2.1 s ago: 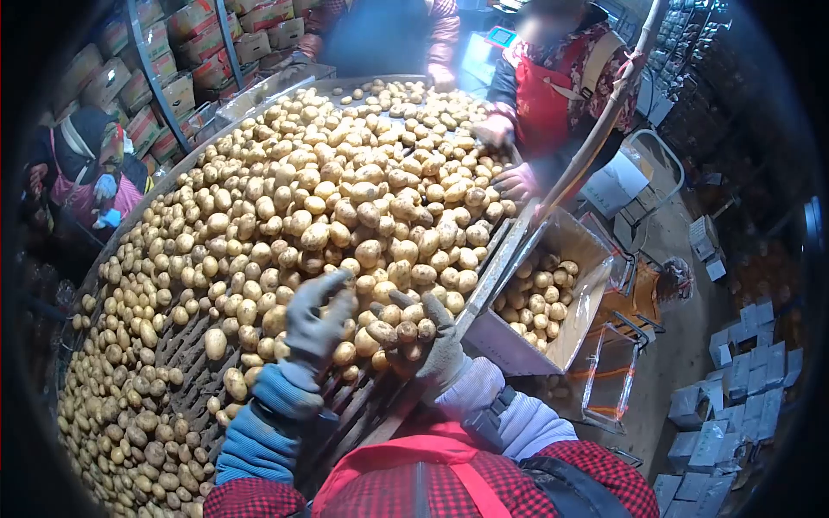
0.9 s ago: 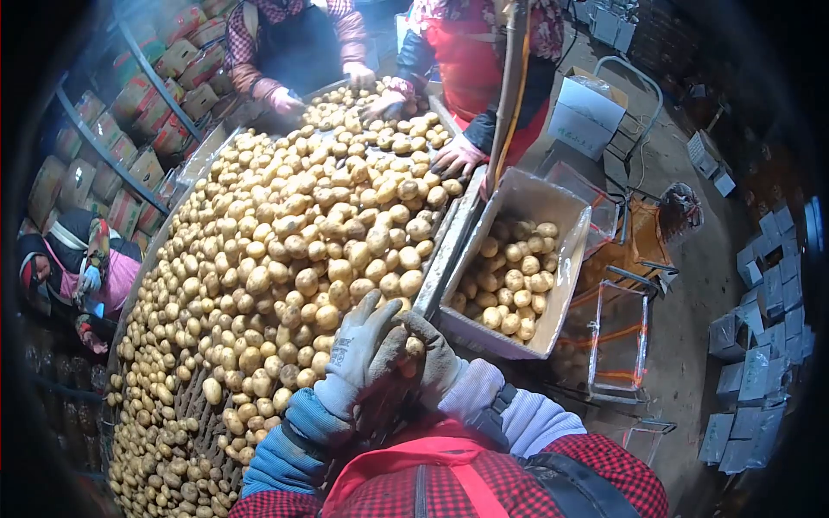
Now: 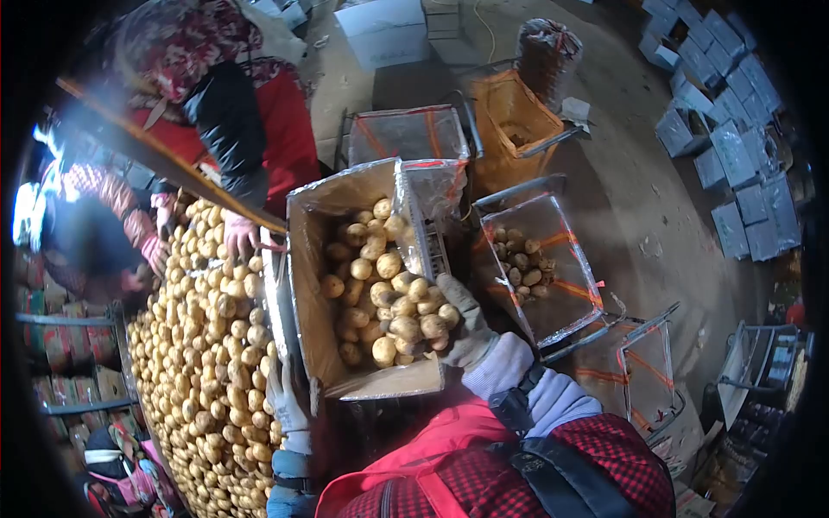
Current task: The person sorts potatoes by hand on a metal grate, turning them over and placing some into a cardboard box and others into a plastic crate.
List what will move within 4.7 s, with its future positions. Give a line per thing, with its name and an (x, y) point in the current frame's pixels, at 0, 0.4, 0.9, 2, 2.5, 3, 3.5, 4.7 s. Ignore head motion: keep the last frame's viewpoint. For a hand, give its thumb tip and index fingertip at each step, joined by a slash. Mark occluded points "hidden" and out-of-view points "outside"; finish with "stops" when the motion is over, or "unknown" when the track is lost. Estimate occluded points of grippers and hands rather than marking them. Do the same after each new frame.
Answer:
handful of small potatoes: (422, 315) (484, 196) hidden hidden hidden hidden hidden hidden
left hand: (312, 380)/(282, 354) (314, 381)/(291, 354) (307, 382)/(282, 357) (254, 465)/(212, 453) (208, 428)/(179, 411) (198, 412)/(171, 396) (232, 495)/(211, 495) (246, 511)/(236, 506)
right hand: (446, 273)/(411, 285) (500, 170)/(491, 179) (439, 136)/(419, 128) (259, 462)/(218, 445) (214, 425)/(182, 405) (205, 409)/(172, 391) (205, 409)/(172, 391) (276, 466)/(252, 458)

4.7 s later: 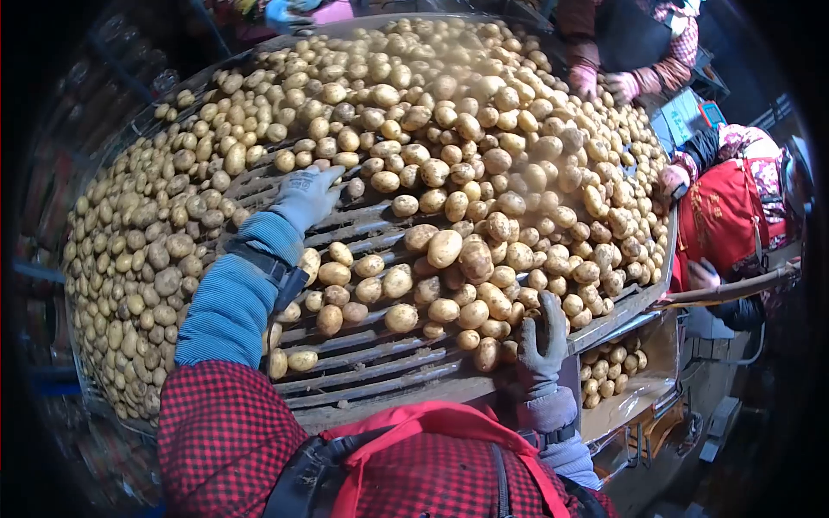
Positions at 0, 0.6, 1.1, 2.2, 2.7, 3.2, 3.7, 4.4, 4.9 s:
small round potato: hidden hidden (475, 337) (485, 320) (484, 321) (480, 320) hidden hidden hidden
left hand: (339, 187)/(341, 165) (440, 245)/(442, 226) (305, 340)/(285, 266) (320, 135)/(296, 124) (389, 224)/(373, 184) (251, 166)/(241, 143) (292, 194)/(289, 164) (557, 387)/(575, 364) (610, 441)/(635, 416)
right hand: (529, 323)/(544, 295) (549, 321)/(554, 291) (486, 336)/(488, 294) (470, 339)/(509, 290) (464, 337)/(476, 298) (478, 329)/(480, 287) (509, 309)/(487, 282) (554, 401)/(536, 362) (602, 424)/(591, 402)

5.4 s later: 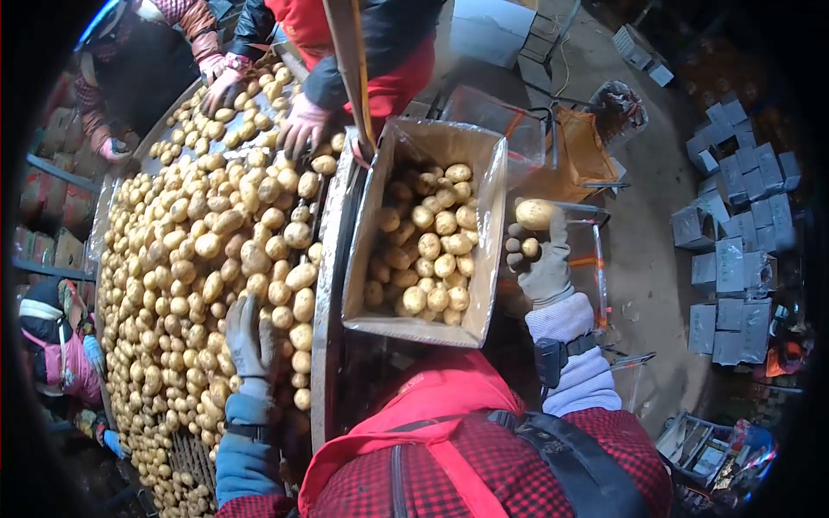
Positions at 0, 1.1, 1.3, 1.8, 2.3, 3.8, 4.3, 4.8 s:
small round potato: (530, 246) (582, 293) (578, 225) hidden hidden hidden hidden hidden
large round potato: hidden hidden hidden hidden hidden hidden (254, 392) (278, 359)
left hand: (266, 323)/(251, 297) (260, 312)/(237, 290) (260, 312)/(237, 290) (259, 317)/(228, 293) (242, 441)/(199, 434) (166, 386)/(147, 377) (206, 425)/(173, 401) (222, 437)/(189, 420)
right hand: (560, 209)/(523, 213) (589, 267)/(577, 271) (592, 203)/(578, 202) (383, 246)/(375, 214) (276, 356)/(260, 337) (270, 360)/(259, 338) (239, 377)/(237, 373) (268, 335)/(257, 346)

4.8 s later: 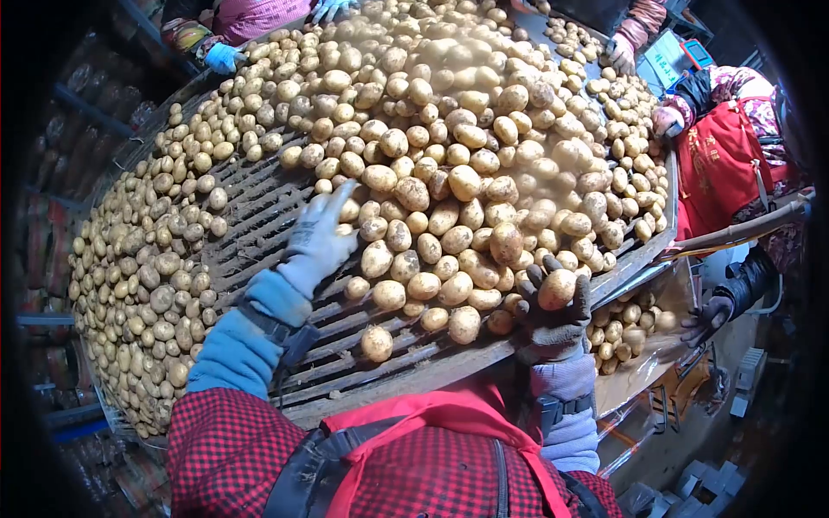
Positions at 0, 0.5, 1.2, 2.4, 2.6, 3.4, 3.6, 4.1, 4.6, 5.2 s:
large round potato: (557, 289) (561, 286) (560, 286) (570, 322) (597, 382) hidden hidden hidden hidden hidden
handful of small potatoes: hidden hidden hidden hidden hidden hidden (510, 357) (443, 323) stops
oval yellow potato: hidden hidden hidden hidden hidden hidden hidden (266, 360) (335, 346) (344, 349)
tapered yellow potato: hidden hidden hidden hidden hidden hidden hidden (291, 353) (355, 332) (361, 327)
large oval potato: hidden hidden hidden hidden hidden hidden hidden (257, 331) (343, 300) (335, 276)
left hand: (352, 237)/(348, 182) (468, 147)/(450, 95) (377, 349)/(397, 331) (418, 315)/(436, 294) (425, 308)/(438, 290) (463, 322)/(473, 297) (493, 378)/(506, 346) (192, 393)/(160, 381) (341, 354)/(321, 315) (222, 340)/(210, 331)
right hand: (588, 276)/(547, 257) (592, 276)/(551, 254) (592, 276)/(556, 248) (593, 315)/(565, 288) (618, 376)/(600, 354) (631, 397)/(620, 365) (549, 331)/(507, 307) (475, 284)/(441, 278) (462, 300)/(443, 273) (469, 285)/(431, 282)

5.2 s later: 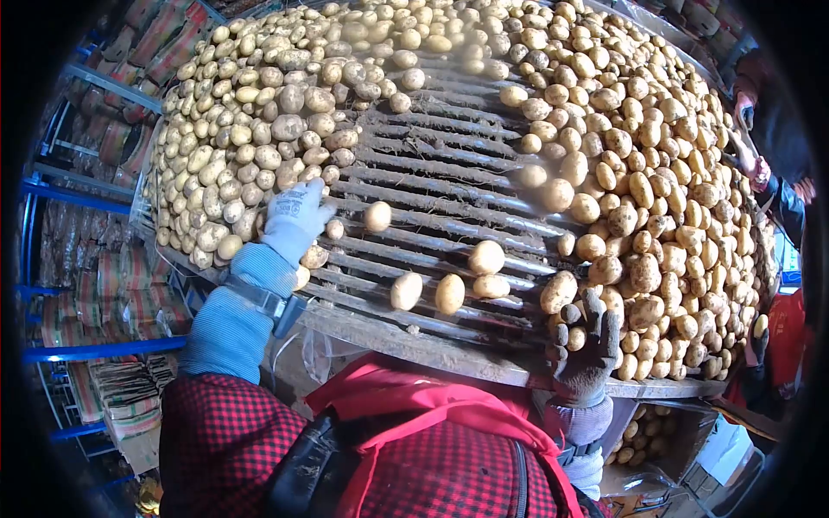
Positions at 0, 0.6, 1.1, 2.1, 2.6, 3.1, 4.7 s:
handful of small potatoes: (570, 335) (574, 335) (578, 341) (588, 330) (589, 327) (589, 295) (584, 296)
large oval potato: (486, 258) (486, 258) (486, 258) (507, 228) hidden hidden hidden
left hand: (332, 205)/(323, 190) (345, 237)/(348, 214) (354, 212)/(355, 187) (514, 210)/(528, 194) (575, 258)/(578, 228) (581, 290)/(608, 228) (371, 74)/(356, 53)
right hand: (617, 317)/(590, 293) (615, 331)/(599, 291) (613, 337)/(604, 297) (603, 344)/(607, 294) (628, 324)/(604, 287) (598, 315)/(612, 274) (545, 313)/(580, 263)

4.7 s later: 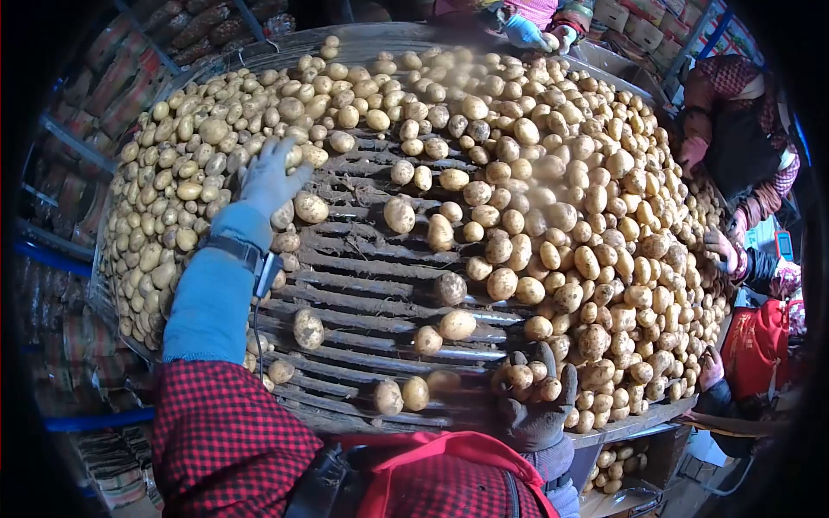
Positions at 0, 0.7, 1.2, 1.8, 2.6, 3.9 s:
left hand: (308, 168)/(292, 142) (338, 235)/(319, 190) (345, 138)/(326, 109) (378, 242)/(376, 212) (325, 152)/(325, 128) (490, 361)/(509, 359)
right hand: (497, 395)/(526, 355) (522, 401)/(554, 359) (491, 403)/(552, 360) (503, 404)/(552, 358) (495, 392)/(517, 359) (500, 406)/(556, 358)

